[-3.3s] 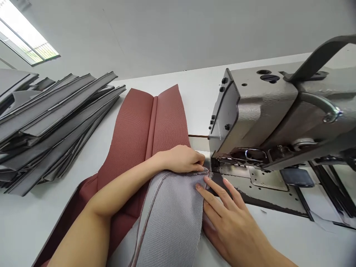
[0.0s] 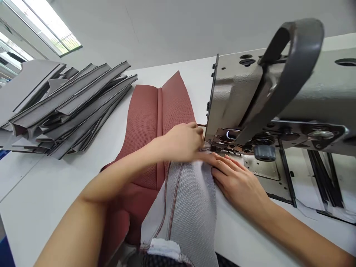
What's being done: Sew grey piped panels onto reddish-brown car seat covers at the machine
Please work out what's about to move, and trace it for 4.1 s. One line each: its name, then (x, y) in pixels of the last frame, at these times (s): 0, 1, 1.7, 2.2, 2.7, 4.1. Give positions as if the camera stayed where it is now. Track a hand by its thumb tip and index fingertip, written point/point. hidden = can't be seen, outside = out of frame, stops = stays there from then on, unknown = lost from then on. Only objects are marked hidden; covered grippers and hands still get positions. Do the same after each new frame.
reddish-brown seat cover with grey panel: (161, 163) (164, 163) (166, 158) (168, 163) (168, 161) (169, 152)
right hand: (216, 172)/(210, 173) (213, 206)/(201, 199) (214, 171)/(209, 172) (213, 212)/(204, 194) (213, 217)/(200, 200) (209, 175)/(204, 172)

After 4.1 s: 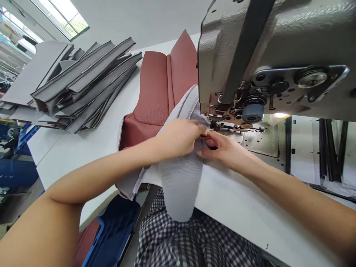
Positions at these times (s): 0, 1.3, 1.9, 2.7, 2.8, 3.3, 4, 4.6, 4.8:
reddish-brown seat cover with grey panel: (166, 128) (167, 122) (170, 118) (170, 108) (171, 108) (171, 107) (174, 99) stops
left hand: (192, 140)/(200, 138) (205, 143)/(209, 145) (208, 142)/(213, 145) (202, 135)/(209, 141) (202, 135)/(209, 142) (201, 133)/(206, 141) (202, 124)/(207, 130) (198, 122)/(203, 126) (199, 116)/(205, 110)
right hand: (203, 151)/(199, 148) (210, 162)/(204, 154) (211, 161)/(202, 152) (222, 144)/(215, 145) (221, 143)/(213, 142) (219, 140)/(208, 137) (219, 141)/(209, 137) (218, 142)/(210, 139) (218, 142)/(211, 140)

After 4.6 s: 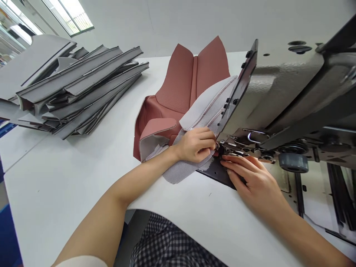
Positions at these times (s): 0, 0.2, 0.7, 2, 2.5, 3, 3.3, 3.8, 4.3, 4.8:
reddish-brown seat cover with grey panel: (184, 115) (185, 115) (169, 145) (169, 142) (168, 144) (163, 152) (162, 154) (161, 153) (158, 160) (158, 160)
white strip with black edge: hidden hidden hidden hidden hidden hidden (218, 235) (212, 194) (209, 187) (204, 189)
left hand: (208, 144)/(213, 148) (210, 136)/(215, 131) unknown
right hand: (231, 169)/(221, 164) (231, 169)/(222, 165) (198, 188)/(193, 169) unknown

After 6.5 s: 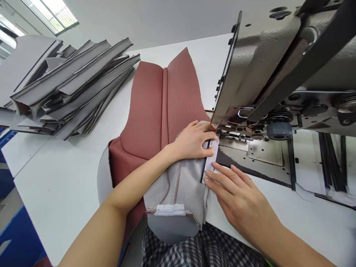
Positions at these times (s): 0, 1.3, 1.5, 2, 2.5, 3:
reddish-brown seat cover with grey panel: (164, 147) (170, 141) (171, 139) (171, 143) (174, 133) (179, 125)
white strip with black edge: (210, 159) (213, 151) (214, 149) (215, 145) (215, 140) hidden
left hand: (212, 147)/(218, 141) (214, 135)/(213, 135) (210, 144)/(214, 144) (203, 166)/(209, 162) (208, 149)/(212, 148) (212, 136)/(215, 134)
right hand: (219, 188)/(204, 182) (221, 170)/(209, 164) (221, 167)/(210, 160) (225, 167)/(212, 161) (225, 163)/(214, 156) (225, 157)/(214, 147)

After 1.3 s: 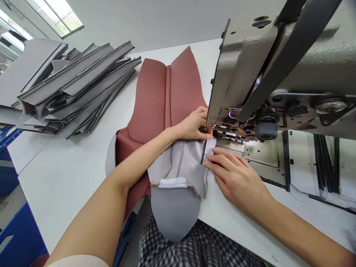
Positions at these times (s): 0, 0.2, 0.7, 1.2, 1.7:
reddish-brown seat cover with grey panel: (167, 141) (168, 139) (168, 143) (172, 133) (176, 125)
white strip with black edge: (209, 151) (209, 148) (210, 145) (211, 140) hidden
left hand: (210, 135)/(209, 135) (206, 144)/(210, 144) (198, 165)/(205, 161) (204, 149)/(208, 148) (208, 136)/(211, 134)
right hand: (216, 169)/(205, 164) (216, 166)/(205, 160) (219, 166)/(207, 161) (220, 162)/(209, 155) (220, 157)/(210, 147)

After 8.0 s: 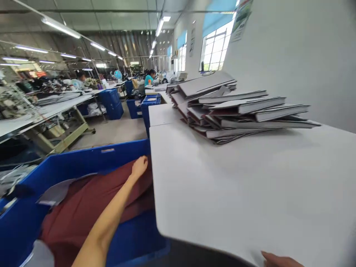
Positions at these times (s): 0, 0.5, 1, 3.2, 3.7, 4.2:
reddish-brown seat cover with grey panel: (95, 208) (139, 195) hidden hidden hidden hidden
grey-backed reddish-brown piped panel: hidden (289, 96) (303, 222) outside outside hidden
grey piped panel: hidden hidden outside (349, 200) stops
left hand: (153, 161)/(150, 159) (278, 98)/(281, 98) (234, 177)/(230, 177) outside unknown

